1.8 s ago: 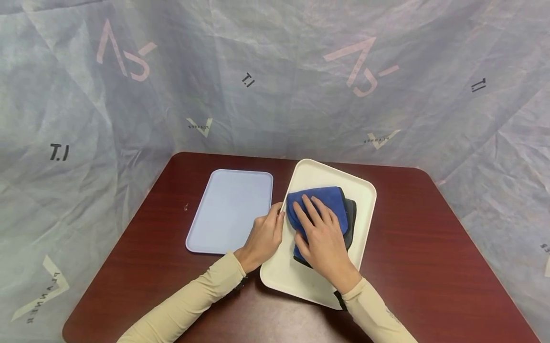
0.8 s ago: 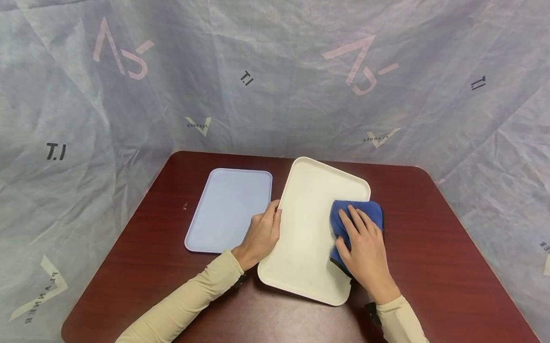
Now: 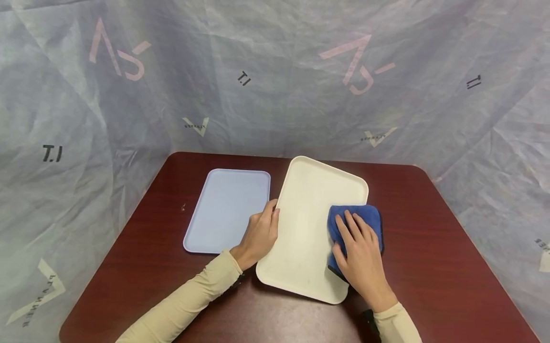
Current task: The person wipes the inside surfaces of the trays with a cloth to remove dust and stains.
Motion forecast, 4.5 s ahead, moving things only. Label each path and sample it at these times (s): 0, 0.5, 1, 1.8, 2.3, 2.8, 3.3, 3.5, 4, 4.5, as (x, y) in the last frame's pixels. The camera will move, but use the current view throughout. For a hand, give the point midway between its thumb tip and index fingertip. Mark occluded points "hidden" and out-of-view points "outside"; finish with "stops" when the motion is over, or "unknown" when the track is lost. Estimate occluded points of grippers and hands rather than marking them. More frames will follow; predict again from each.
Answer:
folded blue and black cloth: (355, 240) (342, 230) (317, 219) (320, 224) (339, 231) (353, 237) (351, 242) (351, 243) (336, 235) (314, 226)
right hand: (338, 229) (320, 219) (294, 209) (297, 216) (319, 218) (339, 223) (335, 230) (335, 230) (314, 222) (291, 213)

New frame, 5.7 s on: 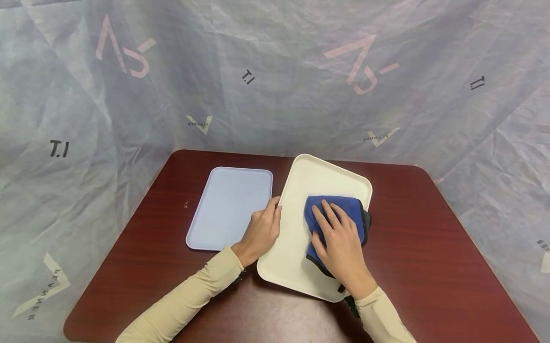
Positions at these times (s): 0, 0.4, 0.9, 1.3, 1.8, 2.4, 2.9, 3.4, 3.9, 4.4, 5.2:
folded blue and black cloth: (335, 233) (345, 237) (351, 239) (350, 242) (340, 236) (313, 223) (313, 227) (334, 236) (351, 242) (350, 249) (338, 243)
right hand: (315, 219) (326, 223) (338, 226) (336, 229) (320, 220) (289, 209) (291, 215) (314, 220) (335, 226) (335, 234) (317, 226)

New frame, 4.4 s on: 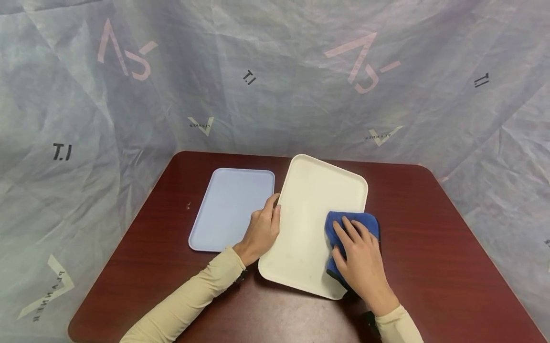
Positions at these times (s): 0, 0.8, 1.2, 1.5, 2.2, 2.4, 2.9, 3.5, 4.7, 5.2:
folded blue and black cloth: (352, 249) (340, 242) (317, 231) (315, 228) (328, 236) (339, 239) (356, 244) (354, 248) (314, 234) (319, 238)
right hand: (337, 234) (319, 226) (294, 217) (291, 218) (307, 222) (319, 224) (341, 227) (339, 233) (289, 223) (297, 225)

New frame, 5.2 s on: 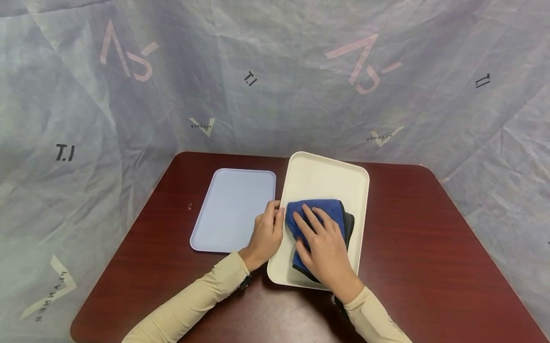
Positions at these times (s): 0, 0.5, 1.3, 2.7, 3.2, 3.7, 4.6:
folded blue and black cloth: (320, 238) (344, 247) (355, 250) (311, 239) (312, 242) (332, 245) (354, 250)
right hand: (298, 226) (325, 230) (340, 236) (289, 227) (290, 234) (313, 229) (340, 234)

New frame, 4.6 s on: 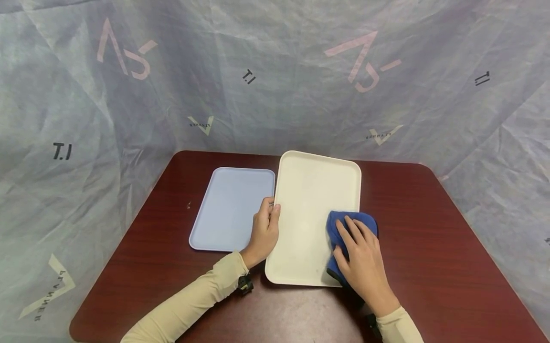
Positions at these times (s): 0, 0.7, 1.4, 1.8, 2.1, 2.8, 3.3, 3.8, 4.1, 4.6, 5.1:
folded blue and black cloth: (352, 249) (347, 246) (308, 239) (308, 240) (308, 242) (337, 247) (351, 247) (351, 252) (342, 249) (309, 245) (309, 247)
right hand: (339, 233) (329, 230) (286, 228) (285, 228) (286, 232) (320, 229) (341, 229) (337, 234) (324, 232) (288, 233) (287, 237)

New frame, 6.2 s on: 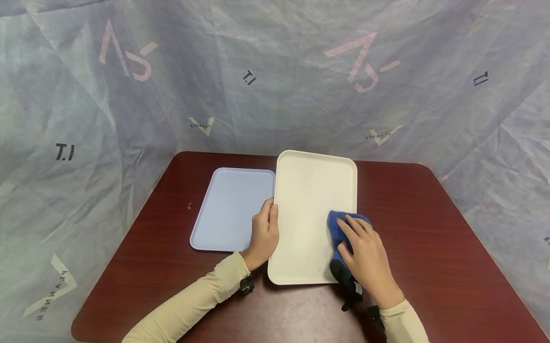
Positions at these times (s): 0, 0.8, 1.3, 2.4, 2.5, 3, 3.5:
folded blue and black cloth: (352, 251) (341, 253) (315, 247) (313, 250) (320, 252) (342, 255) (351, 256)
right hand: (341, 231) (324, 235) (294, 234) (293, 240) (299, 238) (325, 236) (336, 237)

